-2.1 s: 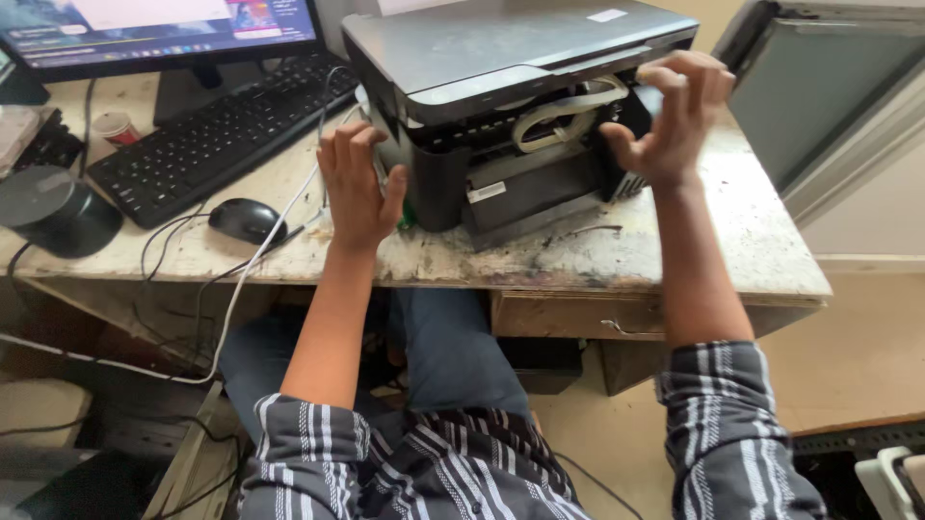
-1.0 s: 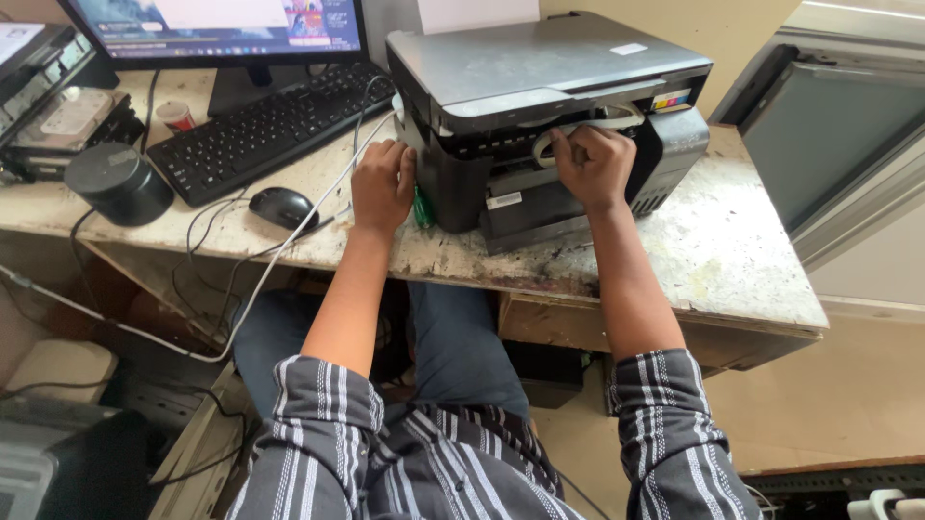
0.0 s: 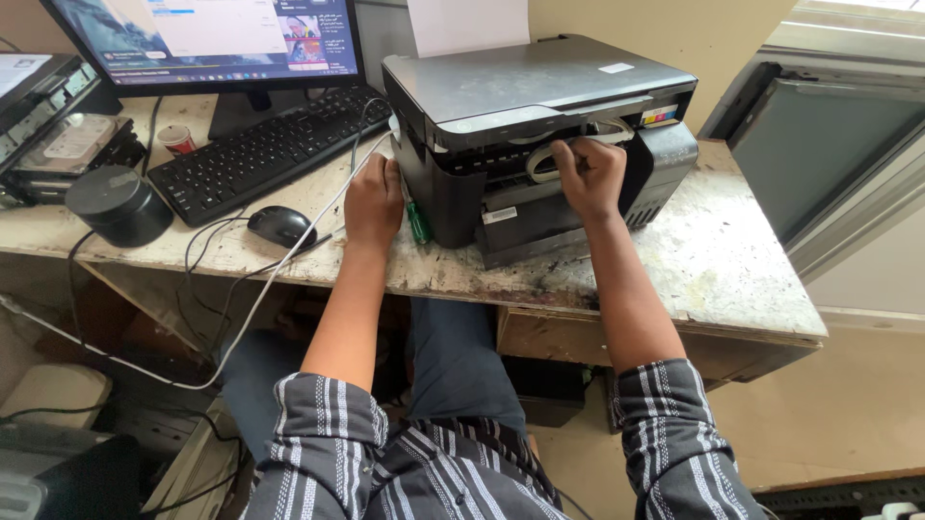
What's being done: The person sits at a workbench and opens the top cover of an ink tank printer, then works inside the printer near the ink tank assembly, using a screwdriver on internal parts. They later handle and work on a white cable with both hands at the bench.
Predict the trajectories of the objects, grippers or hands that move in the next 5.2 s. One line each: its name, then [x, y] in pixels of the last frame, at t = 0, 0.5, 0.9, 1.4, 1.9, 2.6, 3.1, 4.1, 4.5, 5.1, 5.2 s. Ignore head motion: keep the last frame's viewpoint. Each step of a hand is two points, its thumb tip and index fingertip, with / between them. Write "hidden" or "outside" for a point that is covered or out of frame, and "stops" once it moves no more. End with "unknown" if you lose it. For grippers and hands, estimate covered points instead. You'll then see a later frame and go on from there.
left hand: [393, 156]/[390, 172] [416, 168]/[396, 133] [416, 166]/[402, 128] [408, 165]/[400, 126] [404, 165]/[397, 128] [403, 166]/[395, 127] [400, 162]/[394, 126] [396, 164]/[392, 125] [385, 162]/[378, 156] [394, 184]/[382, 175] [395, 187]/[381, 176]
right hand: [555, 141]/[574, 164] [562, 140]/[564, 158] [575, 127]/[573, 153] [583, 124]/[575, 156] [586, 125]/[574, 157] [584, 125]/[570, 157] [585, 127]/[570, 159] [593, 136]/[592, 172] [684, 140]/[668, 177] [682, 137]/[685, 155] [677, 135]/[684, 151]

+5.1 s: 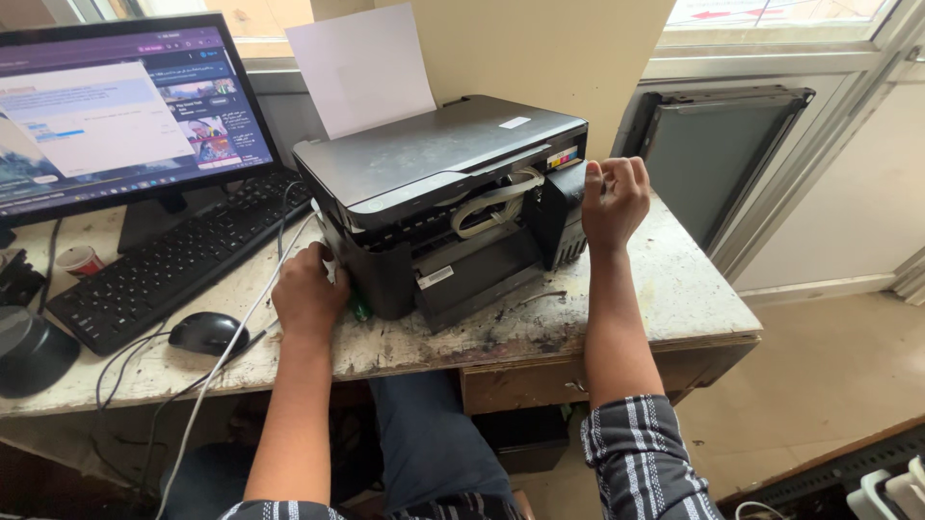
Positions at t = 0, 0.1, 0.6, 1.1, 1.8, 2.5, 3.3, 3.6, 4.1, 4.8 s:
printer top scanner cover: [441, 149] [441, 149] [441, 149] [441, 149] [441, 149] [439, 152] [420, 128] [422, 127] [440, 122] [438, 137]
green-handled screwdriver: [358, 306] [358, 306] [358, 306] [358, 306] [358, 306] [358, 306] [352, 285] [339, 275] [339, 278] [350, 299]
left hand: [340, 265]/[326, 259] [341, 267]/[325, 260] [343, 271]/[326, 262] [350, 281]/[340, 265] [352, 284]/[343, 265] [342, 276]/[337, 269] [369, 319]/[339, 294] [358, 286]/[336, 294] [355, 293]/[335, 294] [366, 181]/[343, 140]
right hand: [592, 162]/[600, 176] [587, 161]/[598, 173] [571, 163]/[590, 161] [548, 176]/[569, 167] [554, 176]/[564, 167] [486, 177]/[518, 185] [481, 114]/[514, 133] [483, 109]/[516, 128] [482, 117]/[512, 124] [491, 138]/[514, 153]

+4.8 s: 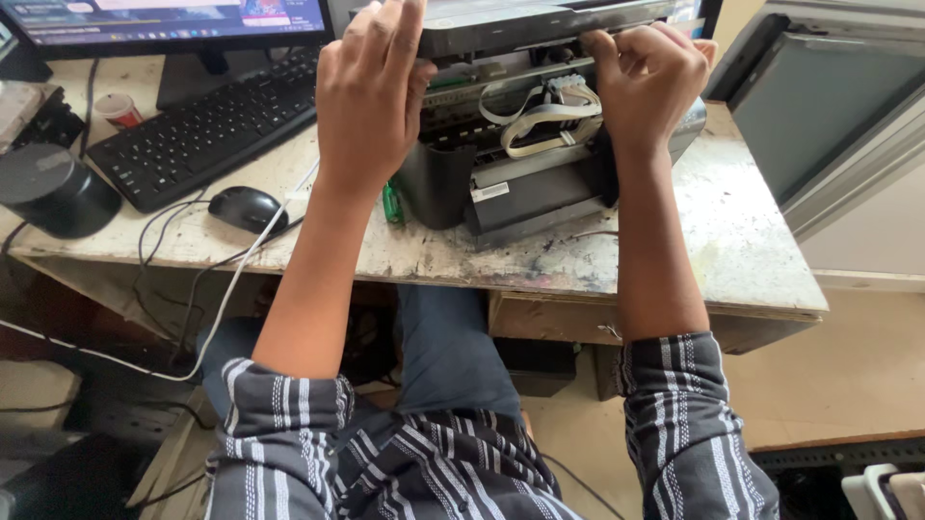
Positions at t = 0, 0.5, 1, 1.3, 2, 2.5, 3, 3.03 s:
green-handled screwdriver: [392, 201] [403, 218] [414, 234] [419, 242] [511, 168] stops
left hand: [432, 59]/outside [420, 57]/outside [421, 71]/[400, 5] [420, 70]/[401, 2] [420, 71]/[401, 12] [426, 80]/[396, 18] [410, 165]/[374, 106] [411, 166]/[379, 110]
right hand: [590, 32]/[613, 57] [384, 237]/[381, 223] [394, 237]/[395, 218] [435, 267]/[454, 261] [515, 198]/[520, 181] [500, 204]/[511, 183] [568, 153]/[577, 151] [585, 141]/[594, 142]

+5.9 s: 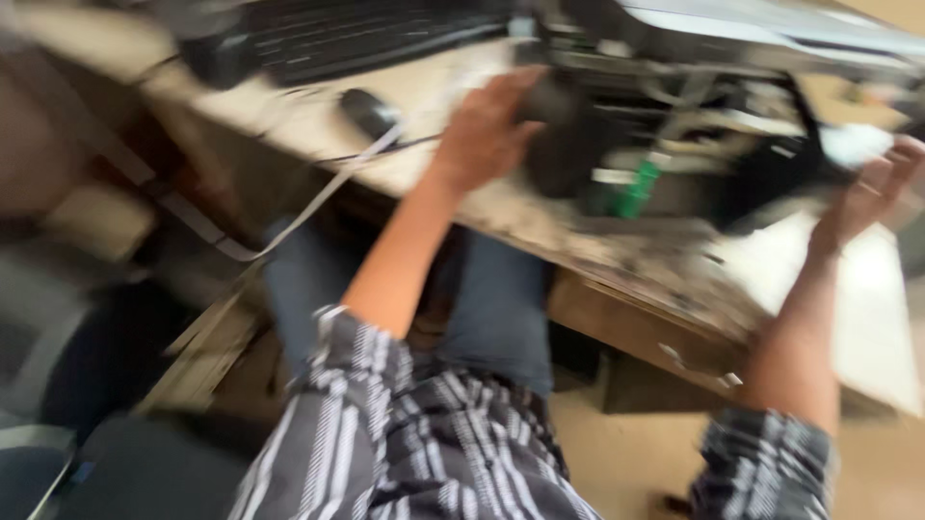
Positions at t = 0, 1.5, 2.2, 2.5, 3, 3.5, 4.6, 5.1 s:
black ink tank cover: [853, 149] [844, 220] stops
blue ink tank cap: hidden [830, 180] [830, 180] [834, 180] [841, 197] [854, 212] stops
blue ink tank cap: hidden [818, 180] [818, 180] [818, 180] [818, 180] [825, 183] [841, 212] [841, 212]
left hand: [534, 130]/[538, 66] [515, 118]/[514, 96] [515, 117]/[510, 105] [513, 120]/[511, 107] [512, 118]/[510, 108] [511, 120]/[508, 113] [520, 118]/[506, 121] [519, 116]/[504, 122]
right hand: [899, 137]/[916, 124] outside/[869, 168] outside/[836, 148] outside/[842, 156] outside/[876, 189] outside/[841, 146] outside/[821, 147] outside/[806, 150]

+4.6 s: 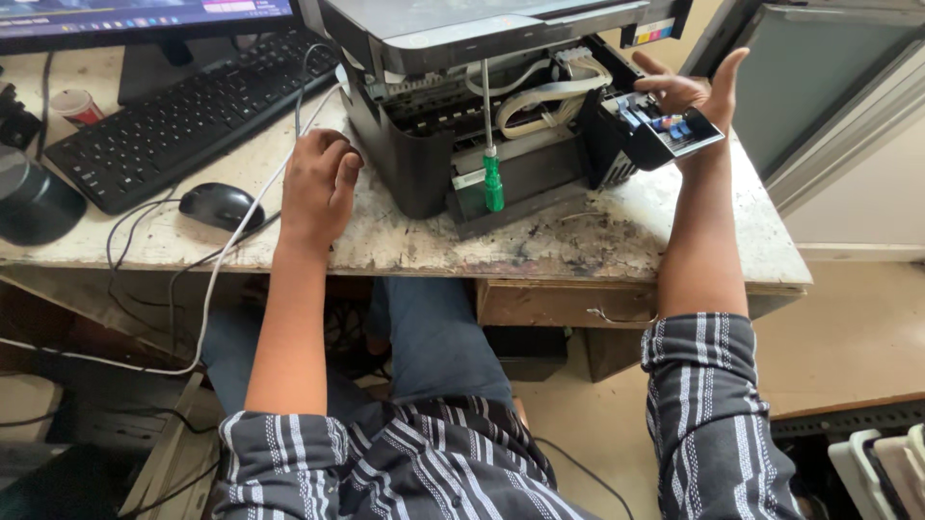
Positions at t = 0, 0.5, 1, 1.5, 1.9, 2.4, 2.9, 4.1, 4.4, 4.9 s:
black ink tank cover: [682, 137] [682, 137] [682, 137] [682, 137] [682, 137] [682, 137] [685, 135] [654, 88] [657, 90] [682, 137]
blue ink tank cap: [642, 114] [644, 116] [666, 127] [641, 127] stops
blue ink tank cap: [630, 118] [630, 118] [630, 118] [630, 118] [631, 117] [658, 133] [630, 123] stops
right hand: [753, 44]/[638, 83] [743, 48]/[627, 91] [745, 37]/[649, 85] [749, 47]/[621, 92] [744, 49]/[623, 95] [753, 40]/[650, 76] [663, 133]/[670, 115] [697, 69]/[659, 61] [719, 58]/[660, 63] [814, 54]/[713, 59]

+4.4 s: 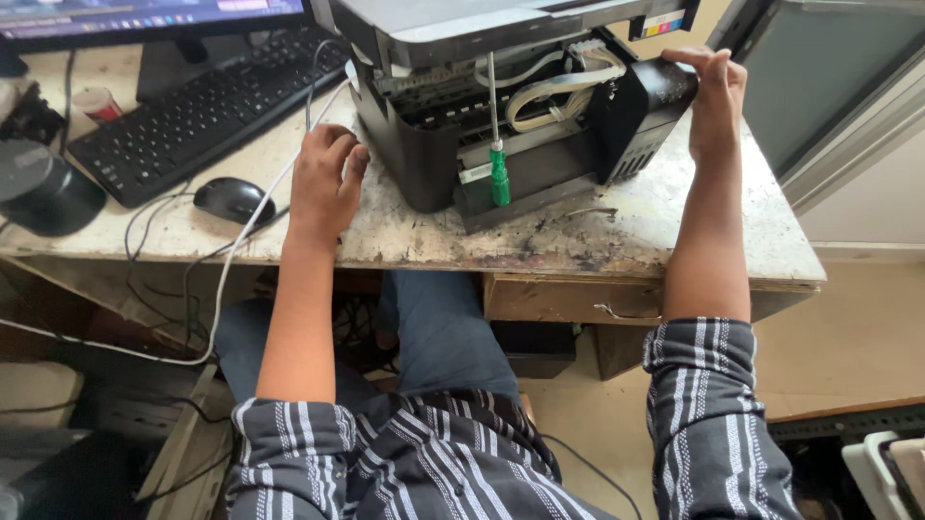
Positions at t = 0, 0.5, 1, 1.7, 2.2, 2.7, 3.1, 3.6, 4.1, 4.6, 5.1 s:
black ink tank cover: [665, 82] [690, 130] stops
right hand: [727, 50]/[668, 55] [826, 44]/[722, 51] [758, 31]/[648, 71] [759, 39]/[656, 78] [760, 40]/[656, 74] [820, 16]/[784, 52] [429, 182]/[411, 164] [209, 237]/[163, 192] [214, 231]/[168, 202] [217, 232]/[164, 208] [217, 235]/[166, 211]

